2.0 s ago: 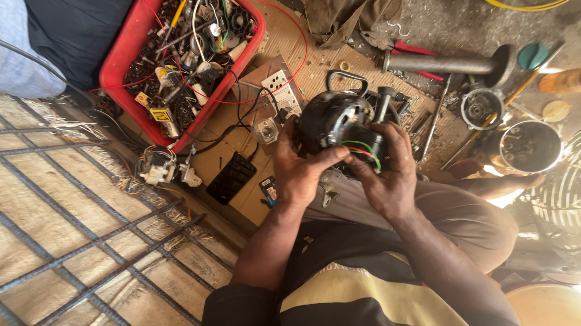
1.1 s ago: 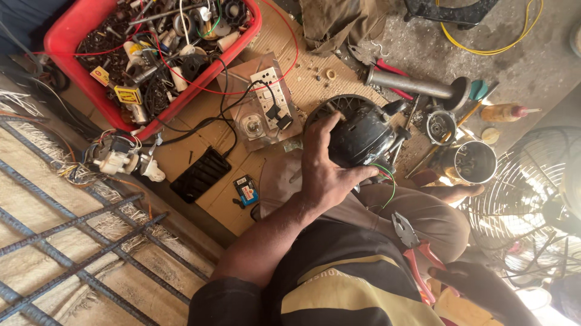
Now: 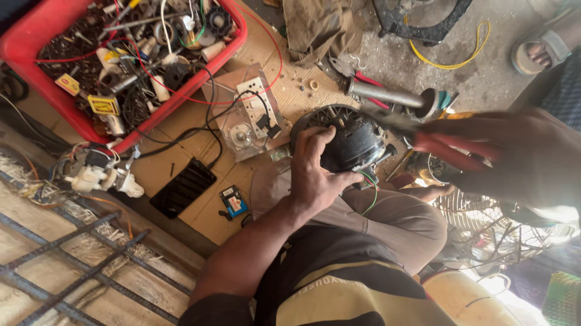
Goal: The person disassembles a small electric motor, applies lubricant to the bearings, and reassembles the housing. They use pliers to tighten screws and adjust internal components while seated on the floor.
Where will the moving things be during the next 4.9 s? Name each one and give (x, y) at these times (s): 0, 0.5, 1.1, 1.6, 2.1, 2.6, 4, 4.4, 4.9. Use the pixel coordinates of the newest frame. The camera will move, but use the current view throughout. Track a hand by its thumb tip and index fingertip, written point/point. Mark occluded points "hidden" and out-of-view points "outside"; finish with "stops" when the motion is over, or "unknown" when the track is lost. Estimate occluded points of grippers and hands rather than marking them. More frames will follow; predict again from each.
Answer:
black electric fan motor: (354, 145) (363, 148) (362, 149) (361, 151) (356, 159) (341, 155) (340, 157) (338, 157) (338, 146)
red-handled combination pliers: (425, 138) (393, 118) (398, 110) (415, 94) (464, 182) (386, 224) (345, 205) (346, 205) (411, 248)
left hand: (359, 176)/(333, 129) (366, 177)/(341, 131) (366, 175)/(341, 131) (376, 183)/(334, 144) (367, 188)/(385, 123) (375, 151)/(360, 103) (368, 153)/(338, 117) (364, 153)/(334, 119) (353, 180)/(349, 126)
right hand: (447, 178)/(424, 135) (417, 144)/(396, 110) (428, 140)/(404, 112) (440, 149)/(435, 81) (468, 222)/(464, 217) (389, 255)/(374, 214) (330, 232)/(318, 204) (330, 228)/(317, 194) (404, 254)/(397, 248)

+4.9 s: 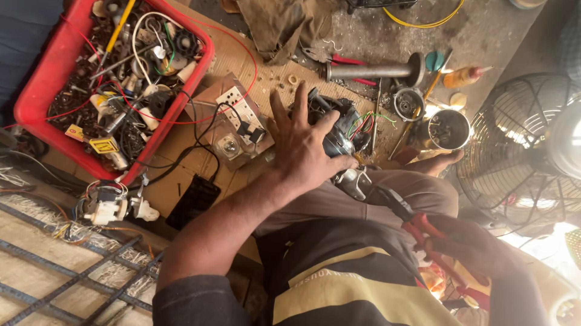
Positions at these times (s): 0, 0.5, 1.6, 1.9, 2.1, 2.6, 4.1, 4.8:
black electric fan motor: (332, 134) (313, 152) (315, 162) (316, 157) (320, 148) (323, 144) (332, 144) (330, 135)
red-handled combination pliers: (419, 226) (390, 223) stops
left hand: (351, 166)/(336, 112) (313, 174)/(296, 132) (264, 178)/(272, 194) (344, 187)/(288, 139) (354, 165)/(288, 118) (349, 165)/(294, 114) (357, 168)/(303, 114) (352, 163)/(303, 105)
right hand: (427, 231)/(421, 225) (433, 199)/(429, 188) (395, 142)/(393, 131) (397, 146)/(391, 140) (355, 149)/(351, 141) (353, 143)/(346, 133) (355, 142)/(355, 134) (352, 130)/(352, 127)

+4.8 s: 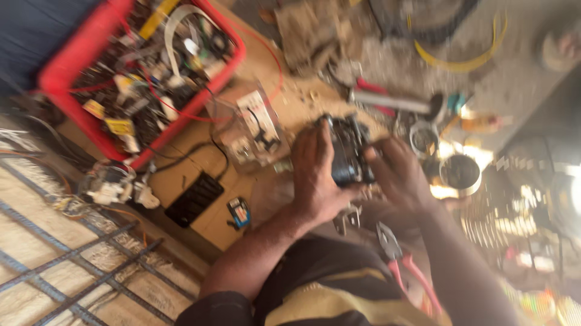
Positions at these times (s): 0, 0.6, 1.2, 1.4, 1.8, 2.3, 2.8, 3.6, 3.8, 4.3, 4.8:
black electric fan motor: (345, 154) (355, 143) (354, 133) (354, 133) (353, 132) (355, 136) (346, 142) (343, 145) (344, 148) (349, 148) (349, 147)
red-handled combination pliers: (398, 260) (398, 260) (398, 260) (398, 260) (398, 260) (398, 260) (405, 253) (485, 204) (394, 198) (385, 193) (380, 193)
left hand: (362, 186)/(326, 121) (351, 171)/(357, 98) (365, 161)/(340, 104) (365, 158)/(336, 108) (365, 155)/(331, 107) (371, 154)/(329, 114) (369, 154)/(320, 126) (366, 162)/(319, 129) (364, 167)/(320, 131) stops
right hand: (368, 153)/(368, 150) (373, 149)/(372, 155) (372, 150)/(375, 145) (375, 148)/(375, 146) (377, 144)/(376, 144) (407, 172)/(407, 163) (422, 276)/(425, 282) (439, 229)/(449, 205) (384, 235)/(382, 211) (378, 230)/(378, 206) (376, 228)/(370, 211)

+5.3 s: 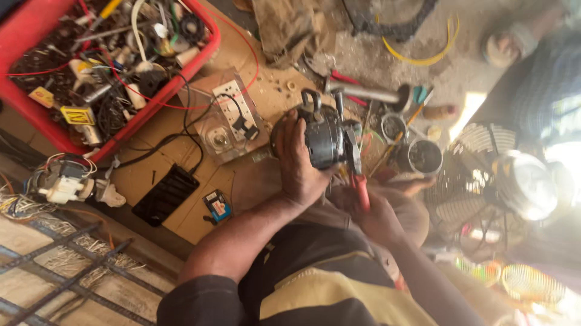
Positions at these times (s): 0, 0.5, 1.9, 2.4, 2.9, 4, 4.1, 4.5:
red-handled combination pliers: (359, 179) (359, 179) (367, 176) (365, 177) (367, 177) (370, 182) (361, 186) (367, 183)
right hand: (348, 211)/(348, 196) (349, 209)/(351, 199) (364, 214)/(364, 212) (368, 230)/(359, 218) (368, 231)/(363, 214) (373, 240)/(364, 214) (353, 225)/(350, 208) (374, 245)/(374, 238)

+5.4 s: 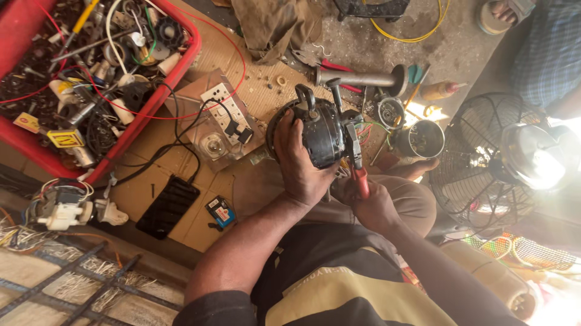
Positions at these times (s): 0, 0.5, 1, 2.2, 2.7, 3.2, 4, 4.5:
red-handled combination pliers: (360, 172) (365, 172) (374, 174) (370, 179) (363, 174) (352, 180) stops
left hand: (338, 151)/(298, 121) (339, 151)/(300, 121) (342, 145)/(302, 120) (338, 152)/(295, 127) (336, 146)/(293, 125) (334, 154)/(290, 132) (335, 148)/(292, 130) (337, 155)/(294, 134)
right hand: (348, 200)/(347, 195) (355, 201)/(356, 189) (375, 214)/(368, 191) (379, 225)/(366, 184) (375, 227)/(380, 228) (350, 212)/(348, 202) (375, 237)/(370, 231) (350, 203)/(347, 202)

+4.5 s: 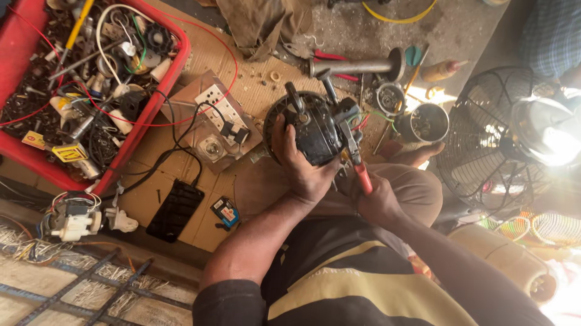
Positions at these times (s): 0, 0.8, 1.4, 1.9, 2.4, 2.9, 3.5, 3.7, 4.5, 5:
red-handled combination pliers: (360, 169) (361, 171) (368, 172) (361, 177) (366, 177) (362, 173) (368, 179) (374, 178) (371, 172) (382, 178)
left hand: (337, 146)/(290, 129) (339, 152)/(290, 132) (337, 140)/(289, 127) (338, 158)/(290, 136) (340, 150)/(291, 134) (341, 153)/(292, 132) (340, 150)/(291, 134) (340, 144)/(291, 133) (343, 155)/(296, 134) (345, 146)/(295, 131)
right hand: (356, 193)/(353, 192) (354, 188)/(353, 187) (384, 220)/(374, 208) (348, 197)/(343, 185) (358, 205)/(370, 174) (352, 190)/(358, 172) (368, 207)/(370, 197) (383, 224)/(381, 213) (365, 186)/(359, 168) (388, 217)/(385, 206)

